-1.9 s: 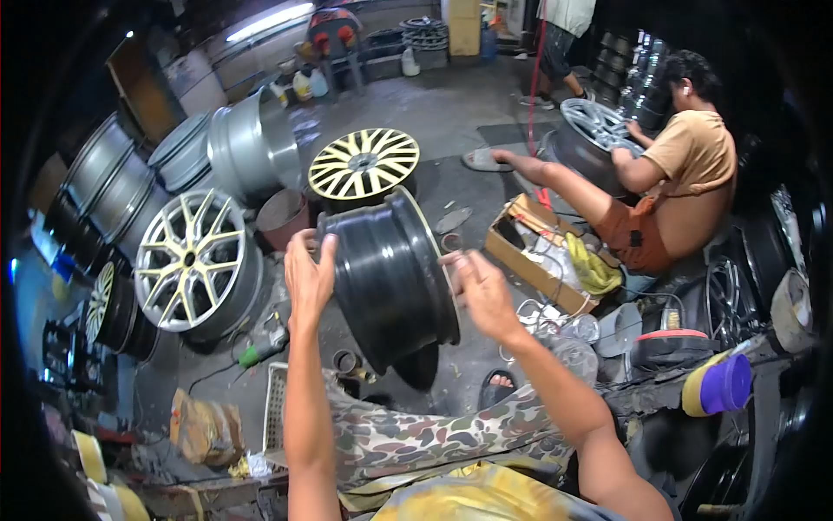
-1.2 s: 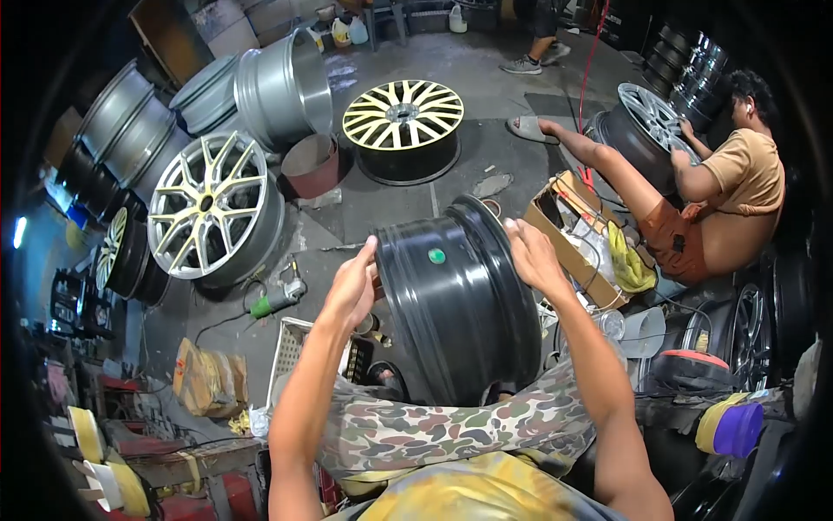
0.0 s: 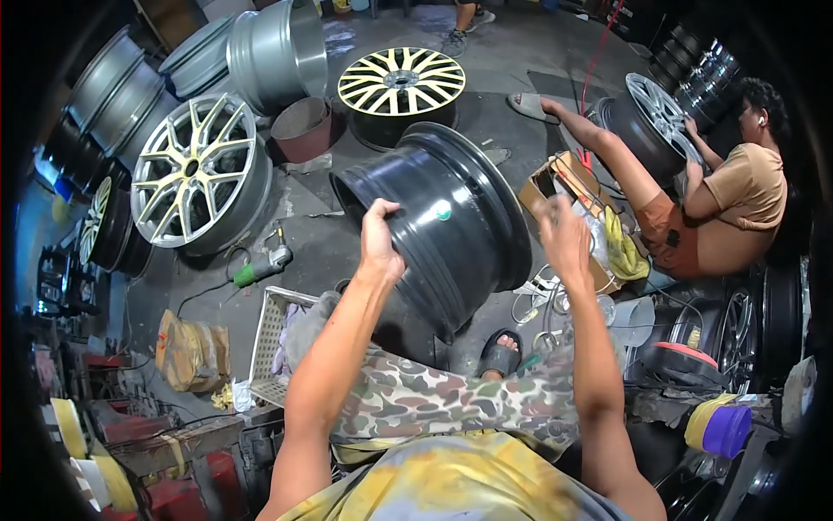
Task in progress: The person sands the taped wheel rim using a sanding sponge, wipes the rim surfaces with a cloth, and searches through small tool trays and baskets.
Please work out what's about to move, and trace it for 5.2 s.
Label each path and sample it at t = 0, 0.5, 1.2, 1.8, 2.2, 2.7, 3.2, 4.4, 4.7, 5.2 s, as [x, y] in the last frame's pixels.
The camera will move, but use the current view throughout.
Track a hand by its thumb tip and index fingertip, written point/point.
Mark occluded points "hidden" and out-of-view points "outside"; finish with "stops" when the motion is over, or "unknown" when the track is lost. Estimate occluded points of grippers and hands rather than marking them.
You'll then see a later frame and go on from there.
small utility knife: hidden [468, 244] [477, 255] [475, 256] [479, 259] [481, 258] [488, 254] [500, 248] [557, 236] [601, 267]
round green sticker: [444, 212] [444, 212] [444, 212] [444, 212] [442, 239] [443, 245] [450, 244] [469, 255] hidden hidden
left hand: [394, 197]/[408, 196] [402, 205]/[423, 203] [412, 216]/[433, 213] [413, 221]/[429, 220] [415, 224]/[430, 225] [417, 224]/[432, 223] [418, 225]/[432, 223] [420, 226]/[436, 227] [444, 239]/[421, 260] [553, 278]/[537, 268]
right hand: [539, 204]/[550, 205] [467, 244]/[467, 234] [478, 252]/[477, 245] [470, 250]/[469, 241] [471, 250]/[472, 243] [472, 248]/[472, 239] [480, 246]/[480, 238] [498, 243]/[499, 234] [545, 227]/[552, 231] [596, 250]/[582, 275]

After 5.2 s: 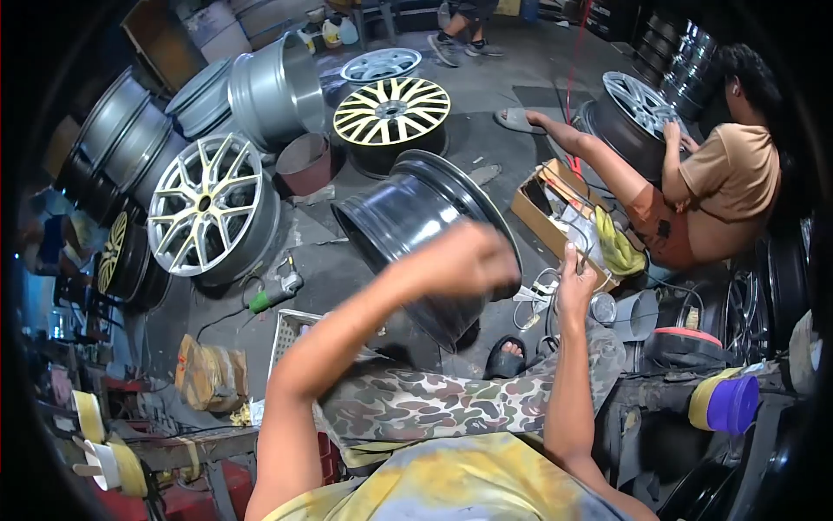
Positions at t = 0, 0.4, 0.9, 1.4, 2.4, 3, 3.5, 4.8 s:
black wheel rim with yellow-taped spokes: [427, 241] [431, 247] [393, 268] [357, 278] [405, 259] [449, 260] [414, 275] [409, 278]
white plastic tool basket: [297, 341] [297, 341] [297, 341] [297, 341] [297, 341] [297, 341] [297, 341] [305, 369]
left hand: [517, 267]/[506, 261] [480, 175]/[463, 180] [381, 217]/[381, 211] [284, 224]/[276, 214] [317, 229]/[316, 237] [343, 227]/[336, 238] [350, 227]/[346, 230] [292, 411]/[289, 414]
right hand: [571, 242]/[562, 269] [552, 250]/[539, 260] [477, 230]/[475, 241] [447, 261]/[448, 274] [499, 233]/[500, 250] [532, 235]/[533, 240] [515, 275]/[521, 285] [417, 334]/[423, 333]

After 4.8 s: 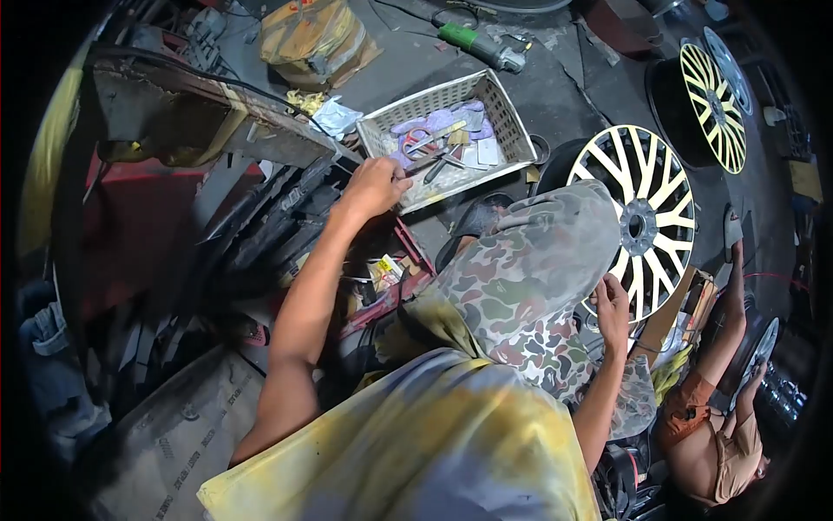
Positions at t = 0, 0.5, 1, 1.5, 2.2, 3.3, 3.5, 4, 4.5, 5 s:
bundle of white cables: hidden [330, 276] [339, 274] [341, 277] [343, 274] [358, 273] [360, 263] [344, 274] stops
left hand: [404, 174]/[392, 169] [364, 301]/[360, 303] [354, 292]/[346, 282] [344, 287]/[333, 286] [323, 269]/[326, 271] [411, 268]/[399, 269] [403, 260]/[391, 264] [342, 306]/[337, 298] [332, 298]/[329, 299] [320, 298]/[325, 301]
right hand: [597, 275]/[592, 273] [580, 286]/[582, 282] [581, 297]/[584, 280] [581, 300]/[585, 275] [580, 302]/[578, 276] [580, 299]/[578, 280] [582, 300]/[578, 283] [580, 295]/[576, 279] stops

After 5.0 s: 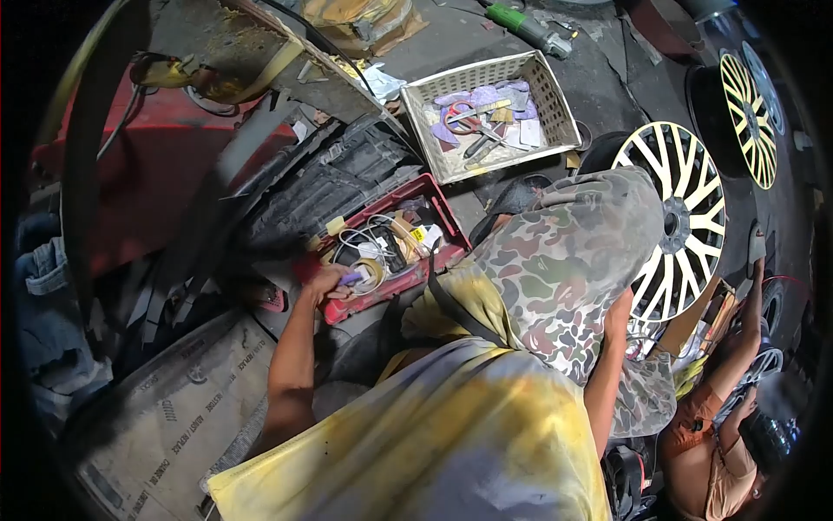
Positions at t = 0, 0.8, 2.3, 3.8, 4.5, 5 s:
bundle of white cables: [375, 244] [420, 221] [420, 228] stops
left hand: [346, 265]/[351, 268] [410, 229]/[407, 220] [343, 264]/[349, 266] [360, 272]/[355, 259] [377, 248]/[371, 244] [366, 246]/[352, 239]

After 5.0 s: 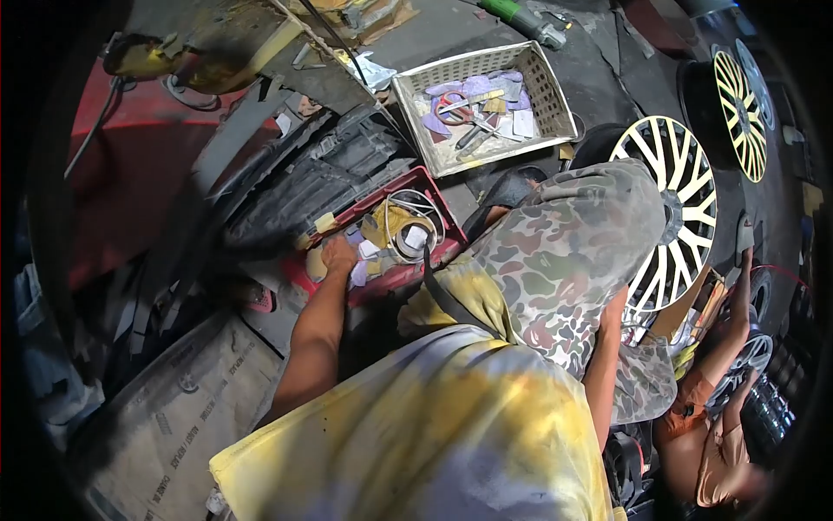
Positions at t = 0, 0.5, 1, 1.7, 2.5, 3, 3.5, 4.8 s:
purple sanding pad: hidden hidden hidden [661, 373] [671, 338] [662, 317] [646, 301] [653, 315]
left hand: [355, 241]/[340, 234] [353, 237]/[348, 239] [373, 275]/[363, 273] [655, 380]/[650, 373] [679, 334]/[675, 331] [676, 307]/[674, 294] [635, 277]/[638, 273] [724, 243]/[720, 218]
right hand: [617, 272]/[606, 266] [603, 271]/[603, 265] [600, 266]/[603, 268] [664, 374]/[663, 358] [663, 340]/[660, 338] [651, 309]/[649, 314] [641, 295]/[645, 293] [652, 307]/[655, 310]

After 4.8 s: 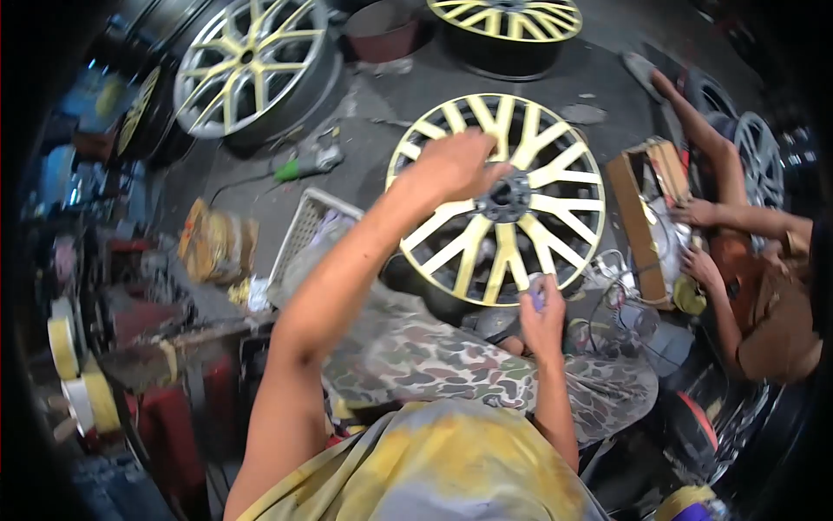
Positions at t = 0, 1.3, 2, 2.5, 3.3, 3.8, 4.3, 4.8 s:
purple sanding pad: [538, 296] [509, 323] [664, 433] [571, 397] [527, 389] [577, 352] [662, 268] [632, 262]
left hand: [506, 168]/[485, 152] [332, 376]/[332, 379] [293, 341]/[294, 338] [357, 305]/[346, 292] [319, 304]/[310, 297] [293, 302]/[297, 300] [277, 315]/[268, 309] [254, 275]/[255, 277]
right hand: [528, 291]/[537, 290] [501, 321]/[508, 318] [657, 423]/[678, 419] [566, 398]/[574, 390] [523, 393]/[533, 387] [581, 366]/[590, 362] [644, 252]/[663, 247] [616, 250]/[629, 249]

